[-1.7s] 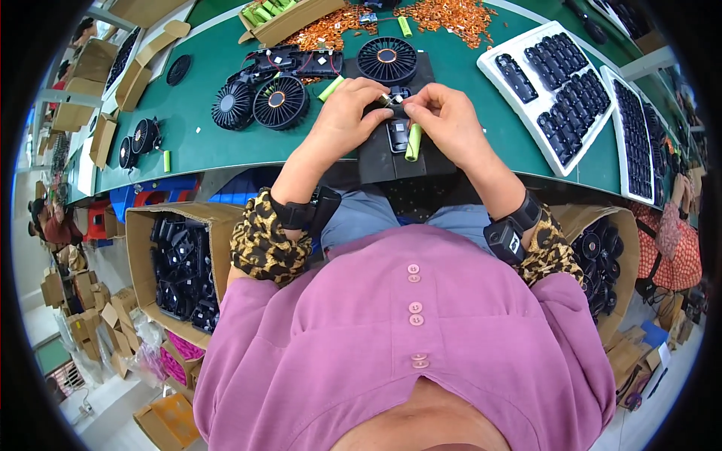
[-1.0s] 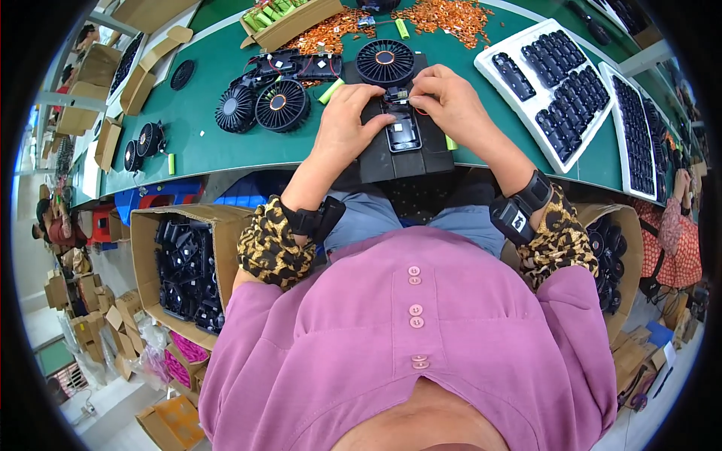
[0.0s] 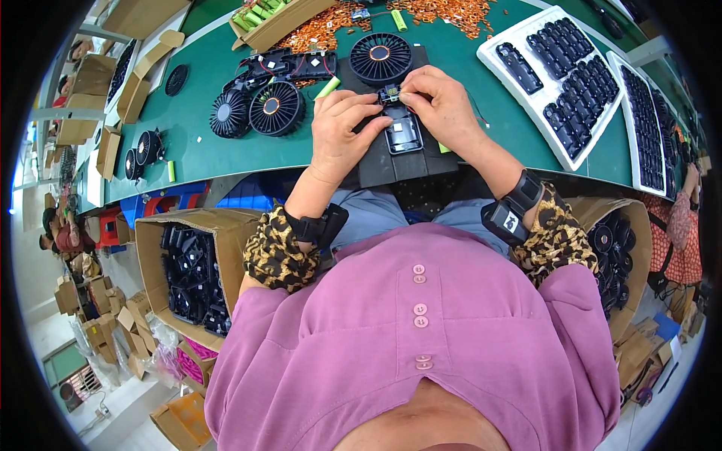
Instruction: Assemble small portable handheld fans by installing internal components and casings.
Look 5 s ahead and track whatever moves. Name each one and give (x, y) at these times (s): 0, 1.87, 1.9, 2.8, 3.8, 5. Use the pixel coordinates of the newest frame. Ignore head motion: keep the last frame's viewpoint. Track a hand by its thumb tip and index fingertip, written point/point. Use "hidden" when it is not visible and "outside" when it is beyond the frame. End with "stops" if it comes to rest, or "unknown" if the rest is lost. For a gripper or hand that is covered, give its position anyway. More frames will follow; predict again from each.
green battery with wires: (442, 145) (442, 145) (442, 145) (442, 145) (442, 145) (436, 111)
left hand: (386, 122)/(378, 108) (379, 107)/(382, 100) (378, 107)/(383, 100) (374, 110)/(386, 103) (376, 112)/(384, 102) (387, 117)/(409, 108)
right hand: (404, 98)/(406, 94) (404, 163)/(406, 91) (403, 160)/(406, 91) (400, 156)/(406, 92) (403, 99)/(412, 97) (444, 124)/(442, 107)

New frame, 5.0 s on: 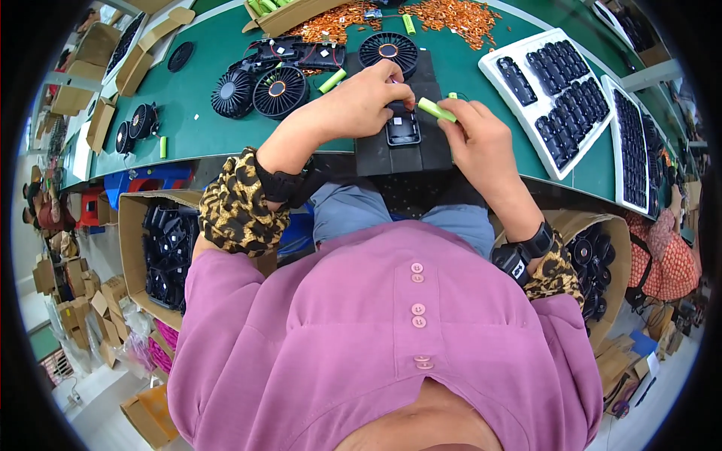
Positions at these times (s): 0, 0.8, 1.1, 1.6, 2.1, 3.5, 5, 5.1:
green battery with wires: (437, 110) (406, 120) (402, 120) (400, 120) (396, 111) (398, 124) stops
left hand: (387, 113)/(408, 107) (392, 112)/(395, 108) (389, 110)/(396, 103) (369, 112)/(388, 102) (366, 112)/(389, 101) (362, 80)/(362, 75) (376, 100)/(375, 96) (376, 100)/(375, 96)
right hand: (442, 124)/(442, 108) (399, 137)/(412, 126) (404, 140)/(407, 121) (405, 146)/(404, 123) (403, 147)/(398, 122) (438, 80)/(436, 77) (413, 94)/(416, 93) (413, 94)/(416, 94)

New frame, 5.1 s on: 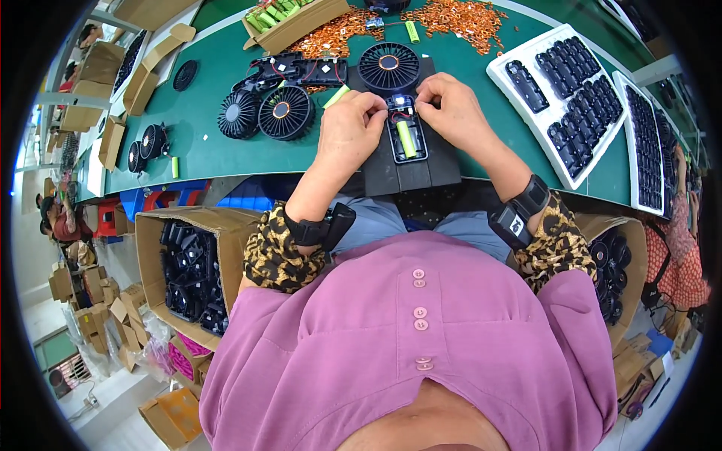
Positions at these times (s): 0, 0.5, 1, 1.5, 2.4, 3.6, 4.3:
glossy black handle cover: (527, 87) (527, 87) (527, 87) (516, 85) (432, 118) (403, 128) (404, 147)
left hand: (383, 113)/(382, 109) (366, 104)/(368, 92) (473, 119)/(463, 107) (504, 60)/(513, 54) (346, 102)/(344, 79) (356, 90)/(363, 72) (423, 76)/(434, 51)
right hand: (421, 105)/(424, 104) (513, 82)/(510, 72) (655, 301)/(663, 240) (575, 174)/(578, 163) (431, 146)/(439, 98) (401, 117)/(406, 82) (362, 86)/(355, 50)

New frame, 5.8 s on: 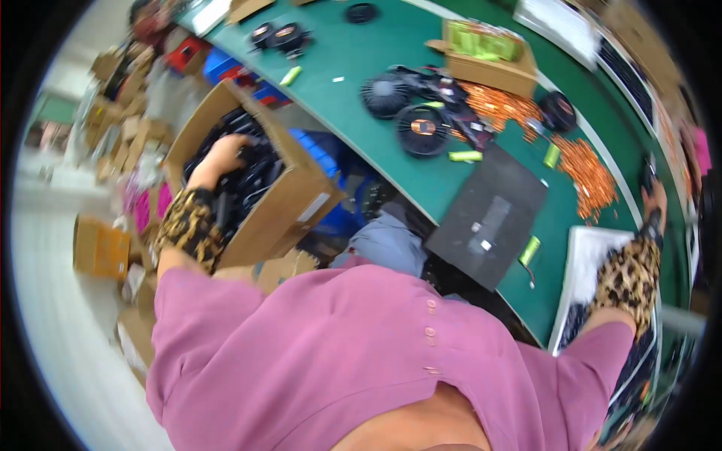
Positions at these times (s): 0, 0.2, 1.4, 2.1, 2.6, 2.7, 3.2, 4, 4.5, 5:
round black fan head with copper ring: (648, 169) (643, 173) (659, 221) stops
black fan handle casing: hidden hidden (496, 213) (430, 164) (402, 151) (409, 153) (497, 152) (502, 250) (486, 224) (484, 211)
round black fan head with copper ring: (557, 112) (557, 112) (557, 112) (557, 112) (552, 107) (566, 100) (601, 182) (574, 221) (521, 171) (519, 158)
green battery with wires: (552, 156) (552, 156) (552, 156) (552, 156) (552, 156) (550, 152) (488, 248) (480, 304) (458, 275) (449, 257)
small circuit board: (535, 126) (535, 126) (535, 126) (535, 126) (535, 126) (539, 123) (519, 239) (500, 299) (487, 237) (481, 221)
left hand: (241, 164)/(250, 142) (230, 149)/(223, 127) (498, 167)/(523, 175) (413, 122)/(452, 125) (384, 114)/(418, 116) (398, 113)/(426, 115) (506, 113)/(526, 129) (532, 247)/(532, 240) (479, 215)/(492, 192) (471, 242)/(504, 193)
right hand: (647, 185)/(650, 174) (648, 162)/(647, 153) (495, 233)/(501, 239) (558, 118)/(560, 123) (544, 105)/(567, 79) (558, 105)/(577, 73) (590, 190)/(609, 115) (569, 197)/(597, 161) (517, 149)/(523, 142) (515, 137)/(528, 133)

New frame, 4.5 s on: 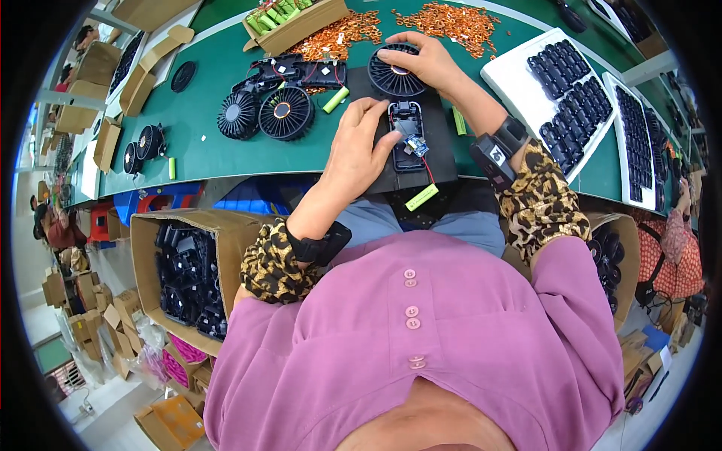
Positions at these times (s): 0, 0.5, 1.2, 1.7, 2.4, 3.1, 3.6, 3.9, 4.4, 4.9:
black fan handle casing: (406, 135) (394, 127) stops
green battery with wires: (422, 197) (401, 189) (415, 178) (426, 172) hidden hidden hidden hidden hidden hidden
small circuit board: (416, 145) (401, 137) (403, 129) (406, 122) (398, 98) stops
left hand: (393, 134)/(388, 106) (407, 161)/(396, 98) (413, 163)/(396, 96) (389, 126)/(392, 111) (384, 124)/(378, 105) (381, 126)/(378, 110) (381, 126)/(378, 112) (382, 111)/(380, 104) stops
right hand: (380, 55)/(384, 47) (372, 48)/(383, 37) (372, 51)/(386, 35) (424, 144)/(438, 145) (425, 101)/(427, 99) (409, 99)/(412, 100) (408, 100)/(409, 98) (408, 102)/(404, 97) (410, 103)/(409, 100) (416, 108)/(410, 96)

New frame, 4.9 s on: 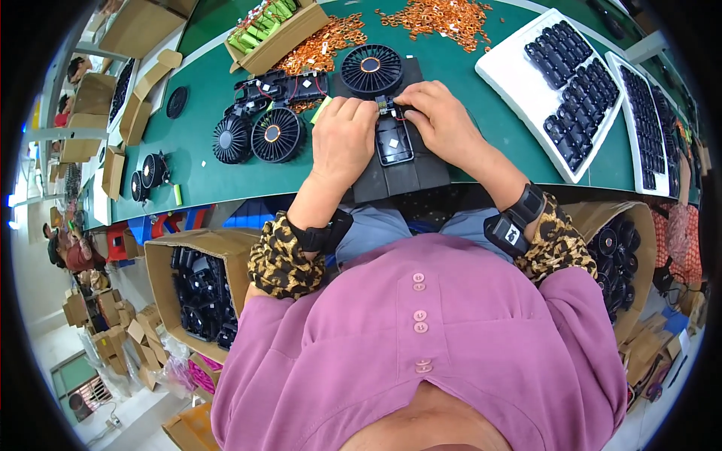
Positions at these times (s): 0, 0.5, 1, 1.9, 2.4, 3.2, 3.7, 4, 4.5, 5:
green battery with wires: hidden hidden hidden (436, 126) (429, 125) (401, 133) (393, 128) (392, 144) stops
left hand: (375, 115)/(373, 111) (370, 122)/(371, 117) (372, 116)/(376, 111) (378, 130)/(408, 103) (391, 123)/(403, 114) (387, 132)/(385, 127) (381, 129)/(384, 122) (376, 108)/(377, 100) (383, 27)/(385, 21) (373, 15)/(382, 9)
right hand: (410, 113)/(402, 101) (408, 120)/(399, 107) (391, 111)/(394, 107) (442, 139)/(451, 129) (440, 140)/(439, 123) (401, 154)/(400, 138) (399, 160)/(391, 140) (430, 64)/(428, 55) (411, 40)/(408, 39) (420, 54)/(418, 49)

